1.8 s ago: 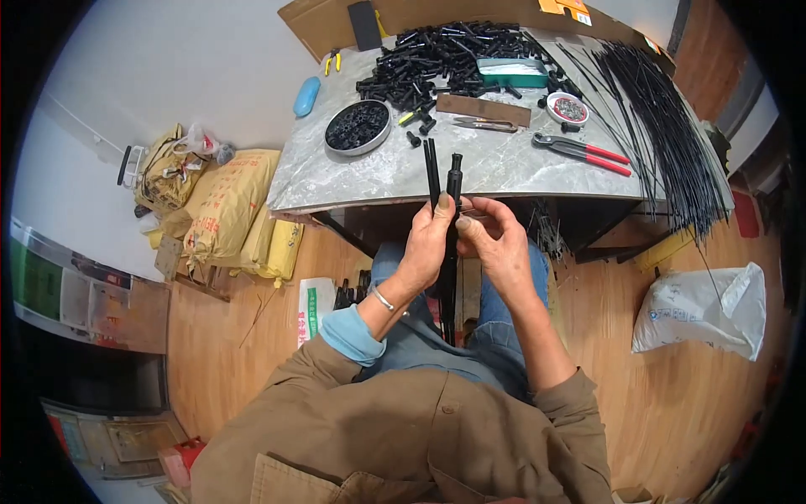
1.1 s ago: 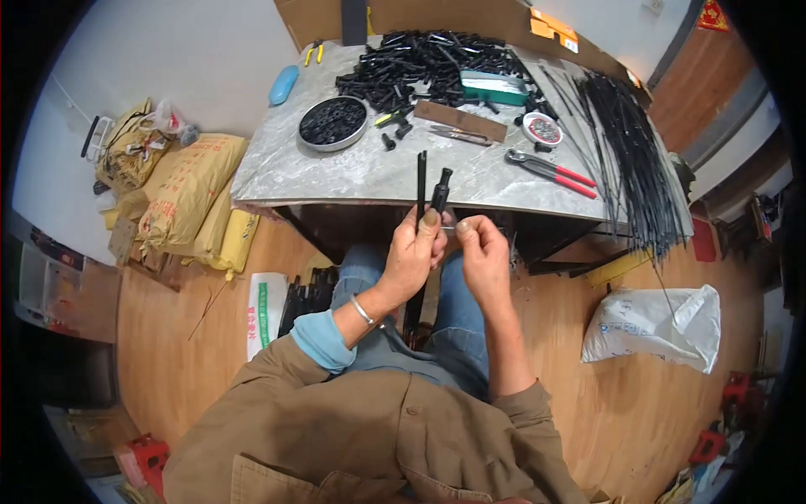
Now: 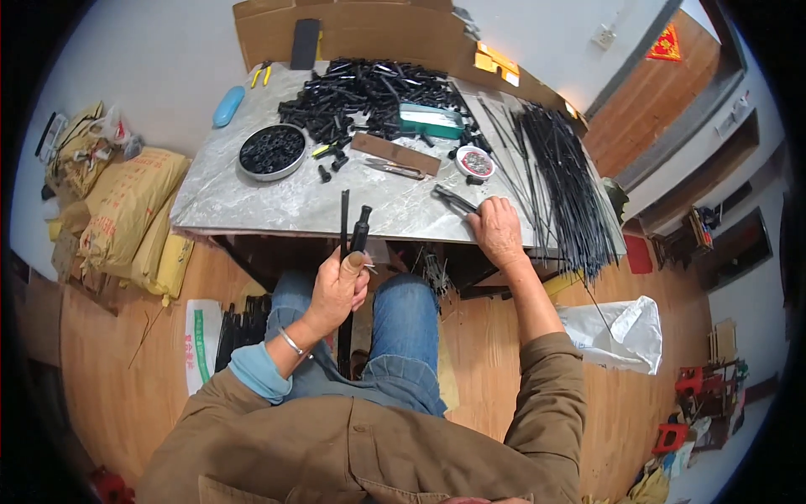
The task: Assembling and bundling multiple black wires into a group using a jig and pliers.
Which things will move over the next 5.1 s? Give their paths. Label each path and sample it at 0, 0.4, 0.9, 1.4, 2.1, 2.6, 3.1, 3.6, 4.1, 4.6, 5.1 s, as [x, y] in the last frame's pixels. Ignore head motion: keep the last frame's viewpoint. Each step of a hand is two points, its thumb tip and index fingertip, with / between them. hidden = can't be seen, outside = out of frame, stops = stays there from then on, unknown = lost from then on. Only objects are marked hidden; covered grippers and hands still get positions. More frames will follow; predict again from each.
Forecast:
bundle of black wire ribs with plastic sleeve: [348, 280] [351, 282] [347, 285] [349, 285] [355, 291] [349, 289] [359, 292] [355, 290] [362, 289] [356, 286] [356, 286]
red-handled pliers: [469, 210] [472, 236] [418, 293] [412, 298] [413, 316] [414, 308] [414, 341] [409, 339] [426, 311] [432, 290] [416, 309]
left hand: [357, 254]/[367, 266] [365, 241]/[377, 260] [361, 247]/[375, 257] [364, 251]/[376, 258] [365, 260]/[380, 283] [358, 256]/[378, 279] [364, 261]/[386, 288] [359, 253]/[385, 284] [370, 257]/[391, 280] [372, 254]/[380, 273] [384, 255]/[380, 272]
right hand: [475, 218]/[483, 211] [495, 227]/[476, 231] [430, 304]/[439, 294] [423, 316]/[428, 305] [427, 343]/[425, 328] [431, 339]/[419, 325] [420, 347]/[405, 361] [409, 345]/[414, 365] [432, 339]/[447, 336] [463, 305]/[461, 282] [424, 325]/[437, 310]

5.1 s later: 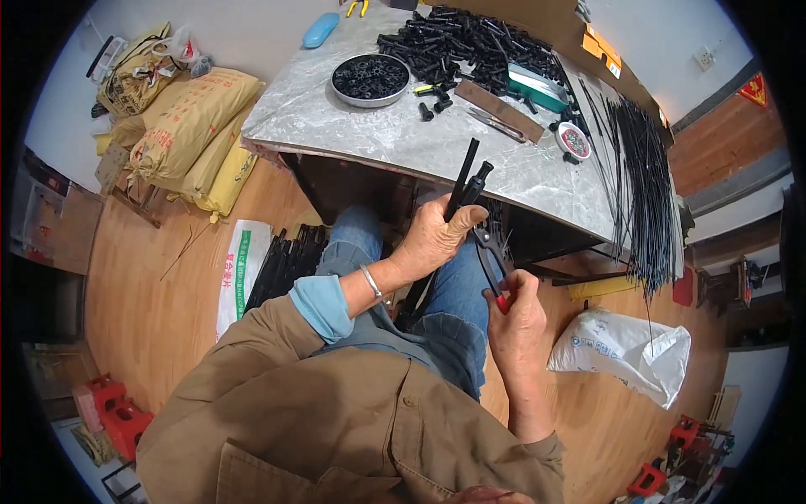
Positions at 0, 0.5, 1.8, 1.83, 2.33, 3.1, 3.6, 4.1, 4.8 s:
bundle of black wire ribs with plastic sleeve: [441, 237] [441, 237] hidden hidden [437, 242] [439, 238] [439, 233] [438, 224] [442, 212]
red-handled pliers: [496, 275] [491, 281] [498, 315] [501, 316] [495, 306] [486, 299] [472, 302] [577, 154] [590, 134]
right hand: [495, 293]/[515, 280] [495, 311]/[497, 287] [518, 335]/[498, 341] [526, 340]/[504, 346] [517, 328]/[504, 341] [488, 319]/[462, 310] [463, 306]/[450, 330] [575, 163]/[579, 168] [584, 136]/[591, 140]

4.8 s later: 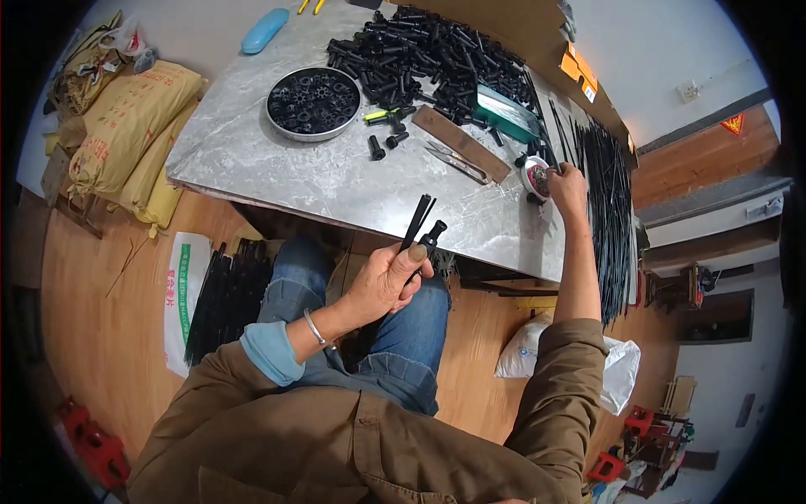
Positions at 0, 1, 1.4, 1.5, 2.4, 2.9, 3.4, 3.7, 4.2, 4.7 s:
bundle of black wire ribs with plastic sleeve: [392, 280] [384, 306] [376, 318] [377, 316] [375, 308] [378, 308] [381, 299] [382, 280] [385, 266] [392, 271]
red-handled pliers: [557, 168] [456, 282] [464, 283] [460, 285] [446, 287] [449, 285] [531, 224] [564, 183] [559, 172] [567, 166]
left hand: [421, 246]/[425, 278] [407, 274]/[424, 265] [400, 284]/[412, 273] [398, 282]/[412, 272] [400, 272]/[417, 267] [408, 276]/[418, 267] [396, 249]/[416, 272] [399, 232]/[413, 272] [402, 219]/[415, 264] [412, 231]/[423, 266]
right hand: [551, 170]/[557, 172] [453, 270]/[432, 279] [439, 271]/[421, 273] [435, 277]/[416, 278] [418, 277]/[404, 277] [424, 274]/[409, 273] [513, 221]/[509, 229] [553, 184]/[557, 187] [549, 172]/[552, 174] [554, 170]/[558, 175]

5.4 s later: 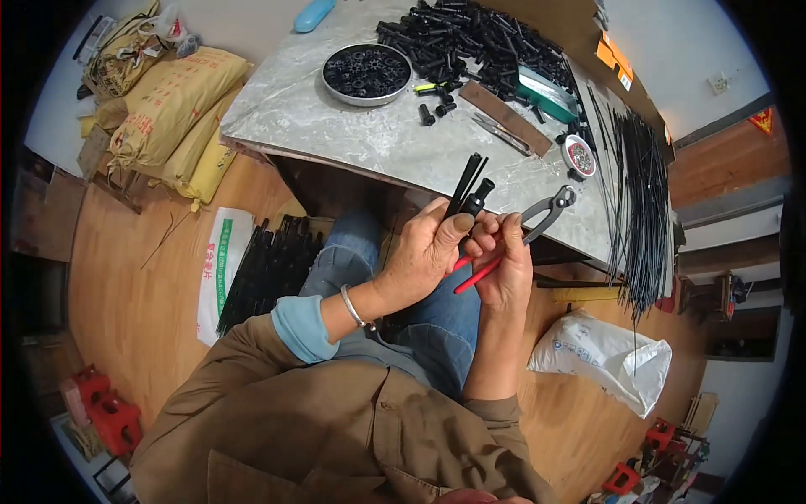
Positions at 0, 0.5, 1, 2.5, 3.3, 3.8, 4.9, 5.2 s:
bundle of black wire ribs with plastic sleeve: [442, 249] [449, 271] [452, 275] [447, 267] [434, 258] [432, 256] [419, 262] [414, 261]
red-handled pliers: [519, 238] [535, 238] [537, 242] [520, 245] [499, 250] [499, 248] [502, 244] [478, 322]
left hand: [468, 219]/[478, 220] [481, 244]/[477, 258] [484, 250]/[484, 261] [476, 234]/[488, 248] [462, 220]/[474, 227] [462, 218]/[474, 230] [451, 207]/[475, 242] [445, 205]/[466, 249]
right hand: [522, 212]/[501, 222] [511, 218]/[498, 215] [509, 220]/[503, 224] [505, 226]/[491, 232] [478, 239]/[464, 246] [478, 238]/[465, 243] [486, 245]/[474, 242] [464, 325]/[458, 315]

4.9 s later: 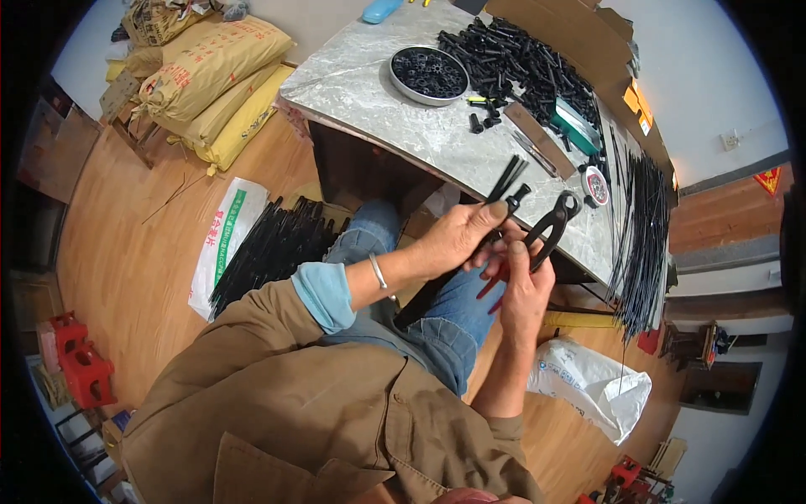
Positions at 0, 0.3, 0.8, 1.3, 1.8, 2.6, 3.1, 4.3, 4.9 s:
bundle of black wire ribs with plastic sleeve: [463, 248] [459, 246] [476, 256] [467, 247] [474, 247] [414, 134] [518, 306] [457, 277] [443, 258]
red-handled pliers: [534, 246] [502, 313] [516, 334] [511, 319] [519, 315] [537, 200] stops
left hand: [504, 203]/[511, 241] [501, 200]/[503, 245] [517, 225]/[508, 271] [501, 209]/[497, 248] [507, 213]/[501, 253] [369, 22]/[385, 52] [476, 277]/[473, 283] [505, 240]/[488, 249] [486, 156]/[478, 157]
right hand: [523, 243]/[511, 240] [492, 312]/[485, 304] [506, 324]/[485, 323] [495, 305]/[489, 299] [496, 308]/[493, 307] [478, 241]/[491, 228] [538, 299]/[523, 300] [481, 253]/[484, 258] [475, 226]/[470, 225]

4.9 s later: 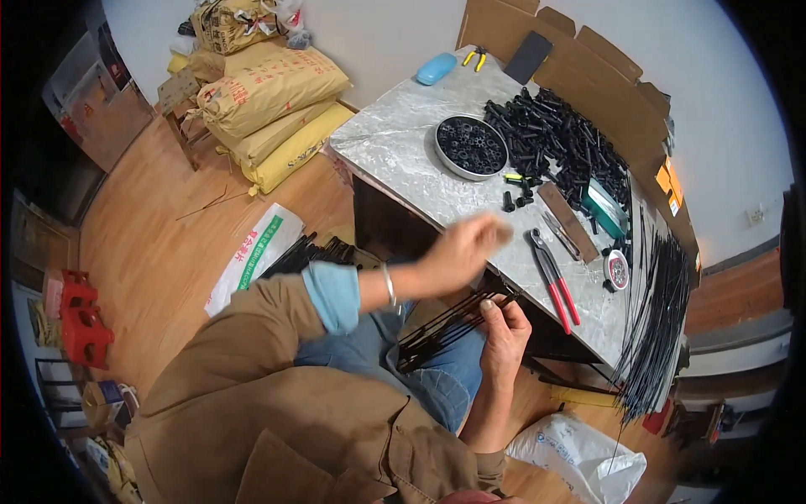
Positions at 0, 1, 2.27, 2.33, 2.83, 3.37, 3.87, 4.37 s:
bundle of black wire ribs with plastic sleeve: [453, 328] [464, 315] [473, 327] [474, 326] [475, 328] [477, 332] [477, 335] [469, 355]
small black plastic notched ring: hidden hidden [517, 278] [517, 276] [517, 279] [527, 283] [527, 288] [508, 338]
left hand: [507, 237]/[501, 236] [526, 197]/[518, 202] [526, 263]/[522, 271] [525, 260]/[522, 270] [527, 266]/[522, 276] [531, 295]/[534, 283] [530, 300]/[535, 288] [505, 339]/[513, 342]
right hand: [488, 302]/[484, 300] [490, 291]/[487, 288] [500, 299]/[493, 300] [501, 300]/[494, 301] [500, 301]/[494, 302] [506, 301]/[499, 302] [503, 304]/[494, 308] [478, 339]/[475, 337]

